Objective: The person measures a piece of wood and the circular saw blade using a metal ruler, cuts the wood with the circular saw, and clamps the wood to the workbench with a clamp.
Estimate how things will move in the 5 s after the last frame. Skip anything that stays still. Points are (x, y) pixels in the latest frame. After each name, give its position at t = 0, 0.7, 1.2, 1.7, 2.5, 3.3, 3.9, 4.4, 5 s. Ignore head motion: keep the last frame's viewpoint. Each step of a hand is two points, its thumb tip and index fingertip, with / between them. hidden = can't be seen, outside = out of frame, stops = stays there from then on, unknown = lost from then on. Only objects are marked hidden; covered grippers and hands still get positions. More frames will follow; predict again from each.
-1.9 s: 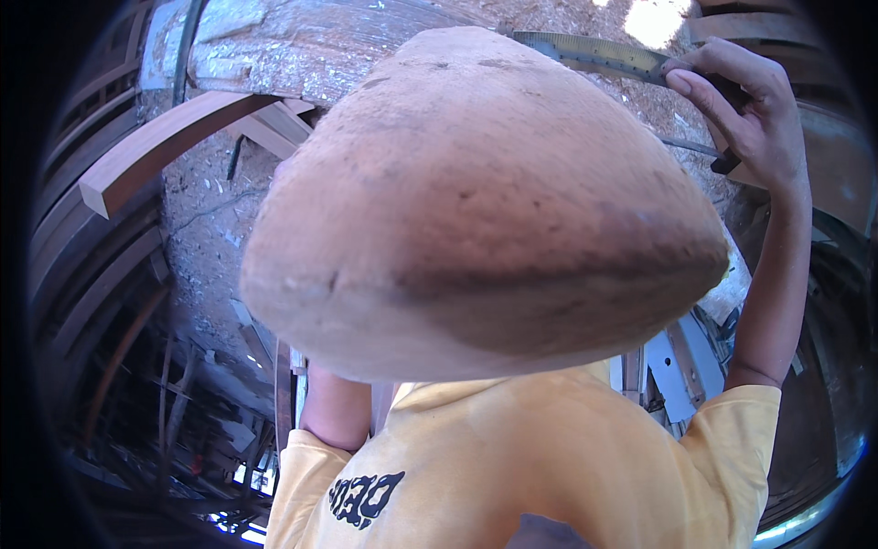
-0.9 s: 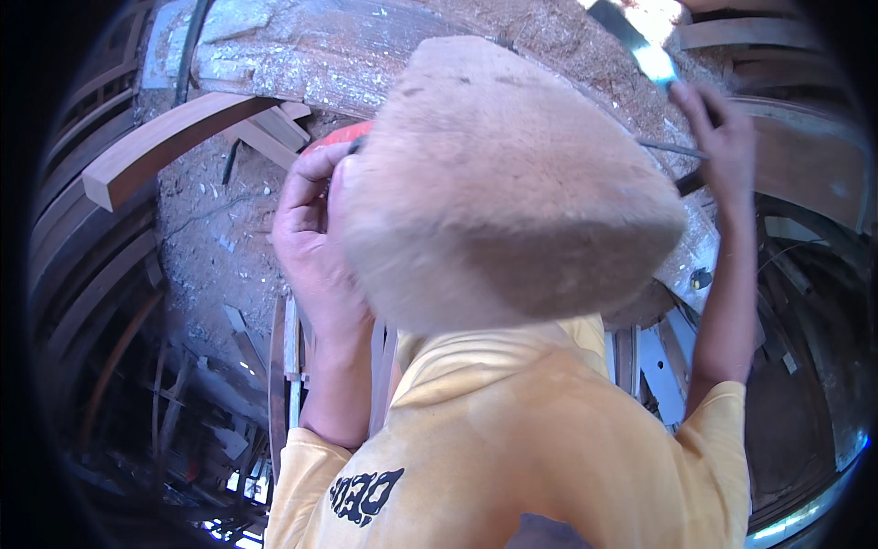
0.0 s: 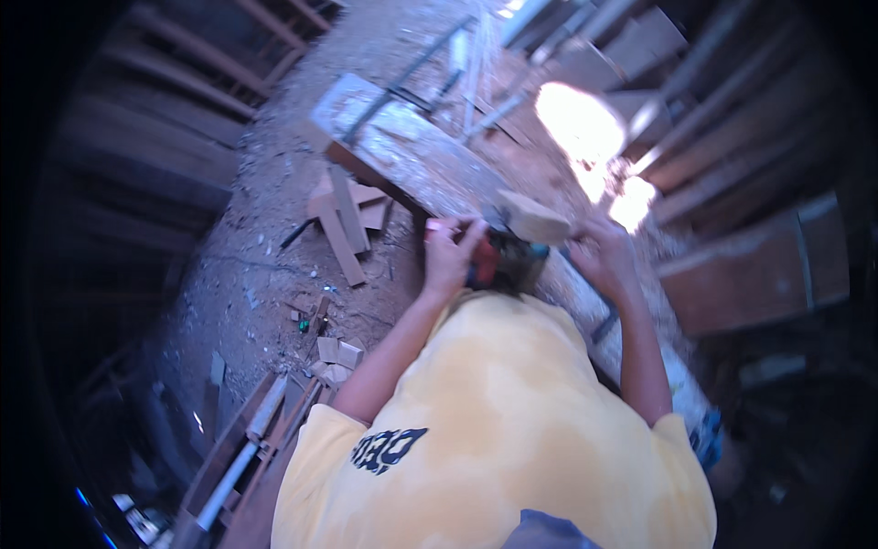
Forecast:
red and grey circular saw with wooden guide block: (497, 258) (515, 227) (514, 215) (506, 243) (498, 250) (498, 249) (496, 242) (495, 245) (489, 243)
left hand: (483, 222)/(482, 227) (503, 211)/(496, 209) (525, 224)/(510, 217) (502, 233)/(512, 242) (500, 246)/(481, 237) (486, 233)/(505, 238) (485, 233)/(501, 237) (488, 238)/(496, 241) (495, 240)/(489, 250)
right hand: (575, 244)/(576, 237) (566, 229)/(576, 216) (558, 207)/(561, 199) (573, 229)/(575, 226) (562, 240)/(564, 236) (565, 235)/(567, 233) (559, 238)/(564, 234) stops

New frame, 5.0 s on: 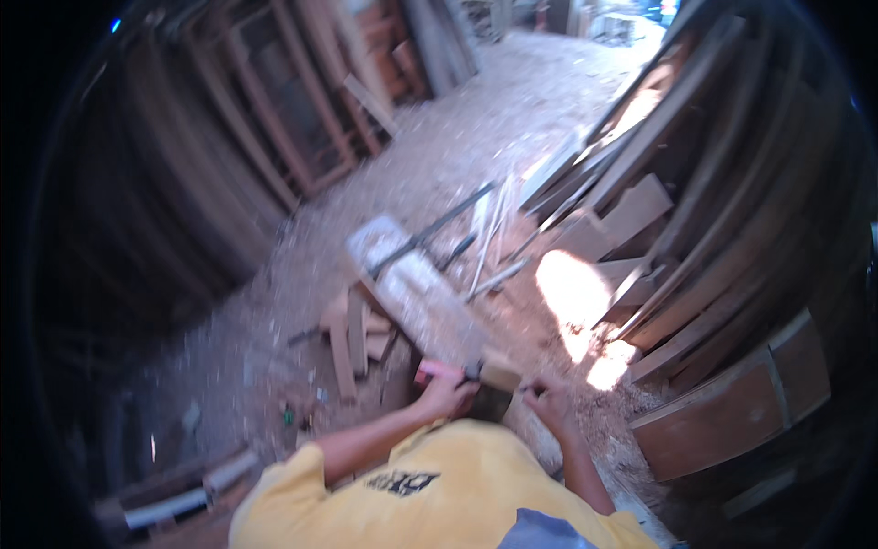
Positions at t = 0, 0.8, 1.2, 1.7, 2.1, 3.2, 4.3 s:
red and grey circular saw with wooden guide block: (471, 387) (493, 398) (402, 378) (330, 320) (359, 327) (349, 337) (349, 329)
left hand: (476, 386)/(470, 393) (462, 406)/(464, 373) (379, 415)/(390, 398) (330, 316)/(339, 302) (333, 305)/(331, 283) (316, 299)/(324, 291) (317, 291)/(323, 280)
right hand: (528, 392)/(530, 389) (479, 439)/(492, 440) (385, 430)/(395, 421) (325, 346)/(338, 330) (324, 346)/(343, 330) (318, 342)/(322, 343) (317, 340)/(322, 334)

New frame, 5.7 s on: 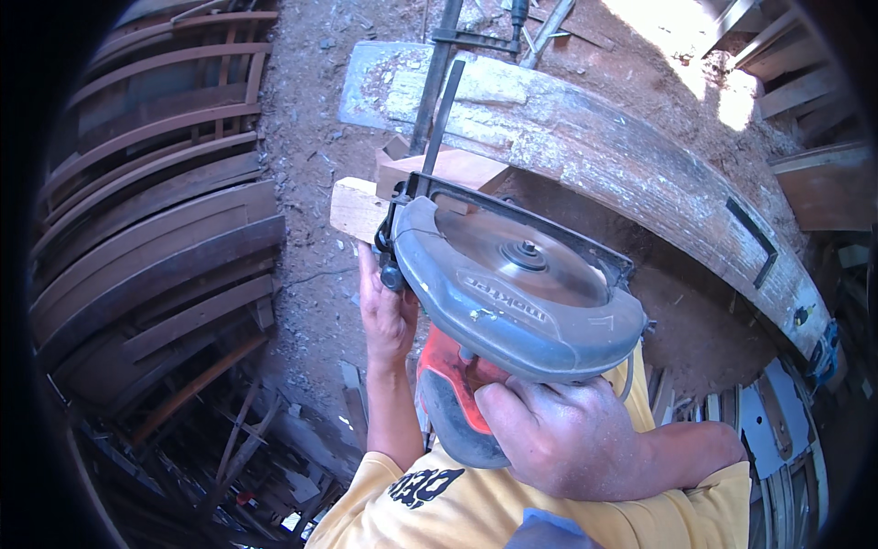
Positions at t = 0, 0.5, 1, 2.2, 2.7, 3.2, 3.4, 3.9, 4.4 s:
red and grey circular saw with wooden guide block: (502, 296) (497, 295) (492, 292) (478, 286) (473, 283) (466, 280) (463, 279) (457, 278) (454, 278)
left hand: (387, 276)/(365, 230) (385, 274)/(361, 227) (374, 272)/(359, 222) (365, 267)/(353, 220) (357, 261)/(351, 215) (355, 263)/(350, 217) (354, 259)/(347, 216) stops
right hand: (501, 407)/(514, 413) (493, 409)/(506, 413) (485, 407)/(497, 411) (468, 401)/(478, 403) (471, 402)/(476, 401) (460, 397)/(470, 398) (461, 398)/(463, 391) (450, 396)/(454, 391) (443, 392)/(445, 389)

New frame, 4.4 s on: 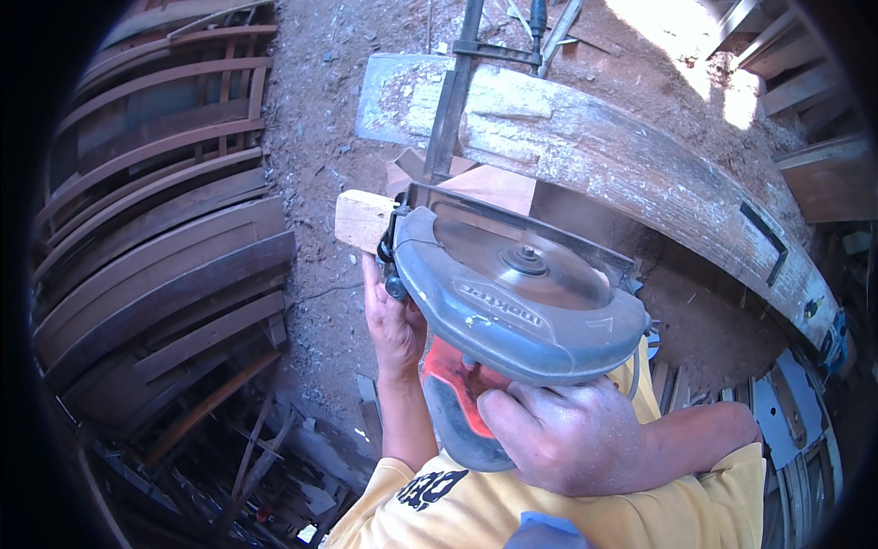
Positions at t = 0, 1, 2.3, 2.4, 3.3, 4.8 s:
red and grey circular saw with wooden guide block: (503, 302) (494, 299) (479, 296) (477, 295) (461, 288) (300, 269)
left hand: (391, 283)/(373, 240) (377, 278)/(364, 234) (369, 274)/(356, 232) (365, 273)/(355, 231) (352, 267)/(346, 225) (288, 309)/(288, 285)
right hand: (506, 416)/(510, 414) (492, 413)/(493, 405) (475, 404)/(479, 401) (473, 404)/(476, 400) (452, 398)/(455, 391) (285, 365)/(277, 353)

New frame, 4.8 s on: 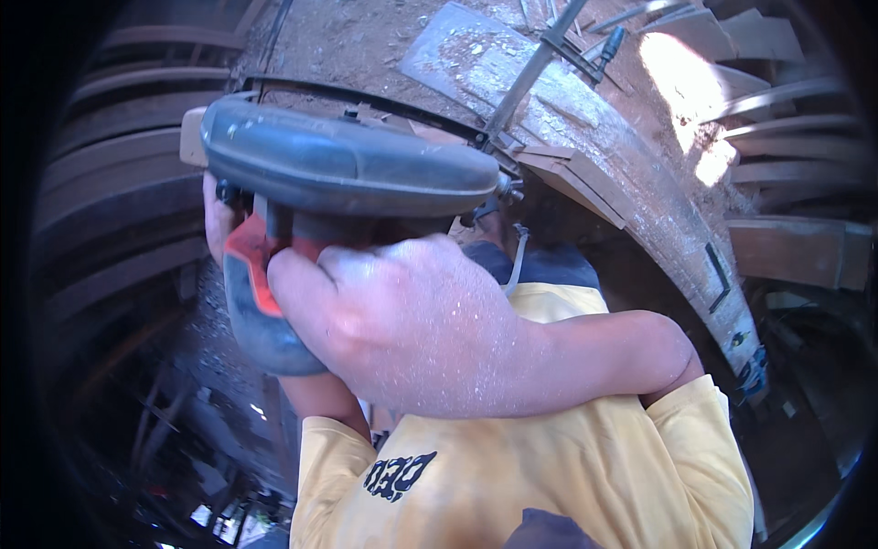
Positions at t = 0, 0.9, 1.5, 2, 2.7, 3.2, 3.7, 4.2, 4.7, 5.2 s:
red and grey circular saw with wooden guide block: (336, 185) (417, 298) (473, 362) (504, 405) (399, 425) (316, 371) (221, 251) (139, 124) (144, 63) outside
left hand: (275, 242)/(267, 214) (351, 308)/(340, 297) (429, 390)/(397, 366) (449, 431)/(405, 407) (376, 435)/(349, 416) (291, 383)/(271, 361) (199, 276)/(190, 256) (137, 146)/(140, 129) (141, 81)/(148, 64) unknown
right hand: (339, 313)/(335, 291) (429, 362)/(413, 341) (548, 442)/(542, 431) (584, 472)/(580, 466) (468, 500)/(467, 494) (378, 477)/(371, 472) (240, 384)/(231, 372) (102, 219)/(100, 206) (91, 144)/(93, 129) unknown

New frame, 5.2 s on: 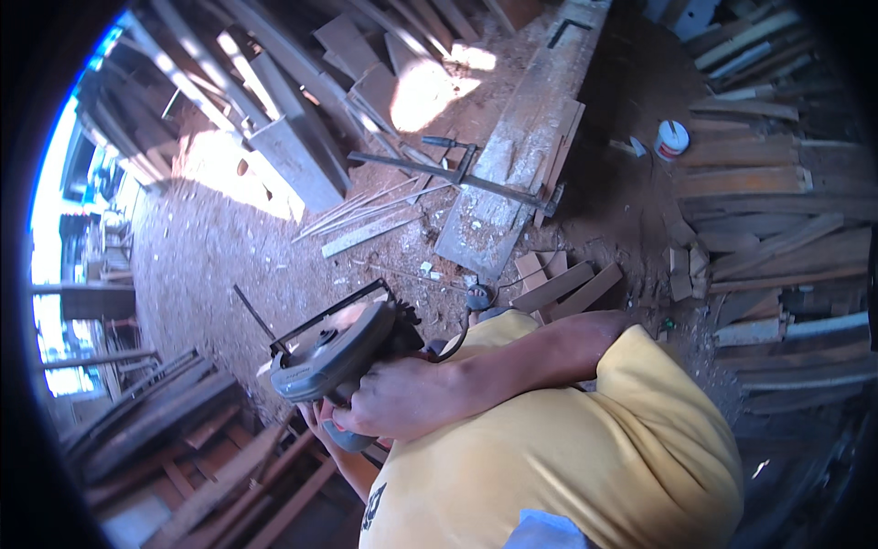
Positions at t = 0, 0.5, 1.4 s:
red and grey circular saw with wooden guide block: (343, 357) (446, 183) (508, 178)
left hand: (321, 389)/(301, 382) (395, 157)/(396, 133) (504, 136)/(528, 115)
right hand: (383, 423)/(346, 405) (397, 225)/(410, 201) (462, 162)/(486, 168)

